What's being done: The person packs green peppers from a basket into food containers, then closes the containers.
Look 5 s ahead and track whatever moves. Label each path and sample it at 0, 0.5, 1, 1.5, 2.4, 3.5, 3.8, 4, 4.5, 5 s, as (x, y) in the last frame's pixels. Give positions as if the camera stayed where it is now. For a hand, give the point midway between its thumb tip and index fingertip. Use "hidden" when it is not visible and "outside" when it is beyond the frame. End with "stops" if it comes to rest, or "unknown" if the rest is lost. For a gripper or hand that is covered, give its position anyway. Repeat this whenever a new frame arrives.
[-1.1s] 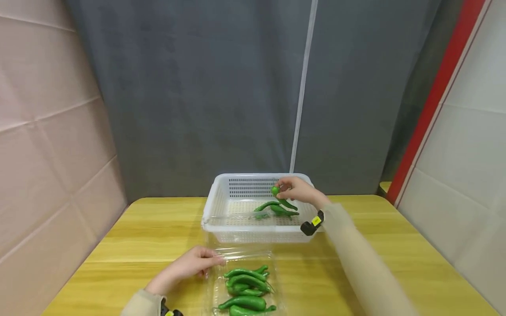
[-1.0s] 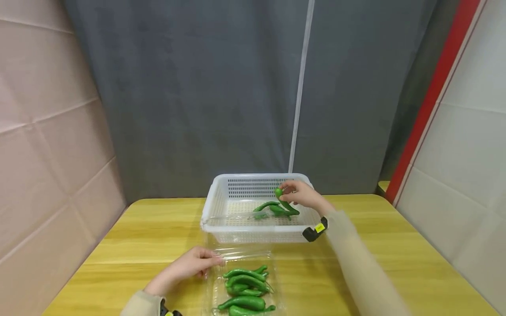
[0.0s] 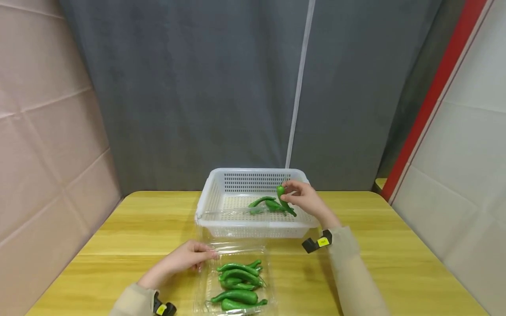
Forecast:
large curved green pepper: (284, 202) (281, 203) (285, 202) (286, 202) (284, 203) (283, 210) (277, 216) (270, 224) (252, 244) (240, 280)
right hand: (282, 193) (280, 194) (283, 194) (283, 194) (280, 196) (278, 204) (270, 213) (263, 221) (242, 244) (228, 281)

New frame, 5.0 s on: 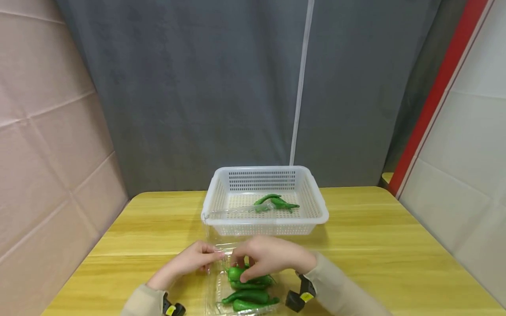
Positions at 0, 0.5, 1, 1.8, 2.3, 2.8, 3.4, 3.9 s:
large curved green pepper: (248, 277) (252, 292) (253, 302) stops
right hand: (237, 279) (242, 298) (242, 307) (240, 306) (243, 298) (244, 296) (254, 255) (271, 180)

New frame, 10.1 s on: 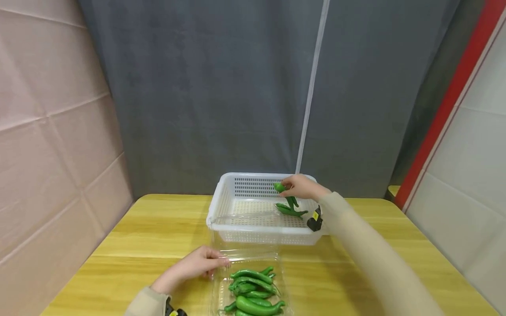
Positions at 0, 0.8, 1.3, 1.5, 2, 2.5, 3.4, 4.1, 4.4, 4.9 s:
pair of green peppers: (288, 195) (299, 194) (303, 200) (304, 199) (304, 198) (299, 199) (281, 221) (260, 253) (252, 263) (250, 270)
right hand: (280, 194) (295, 191) (301, 196) (303, 195) (302, 194) (297, 196) (275, 221) (250, 257) (248, 270) (248, 277)

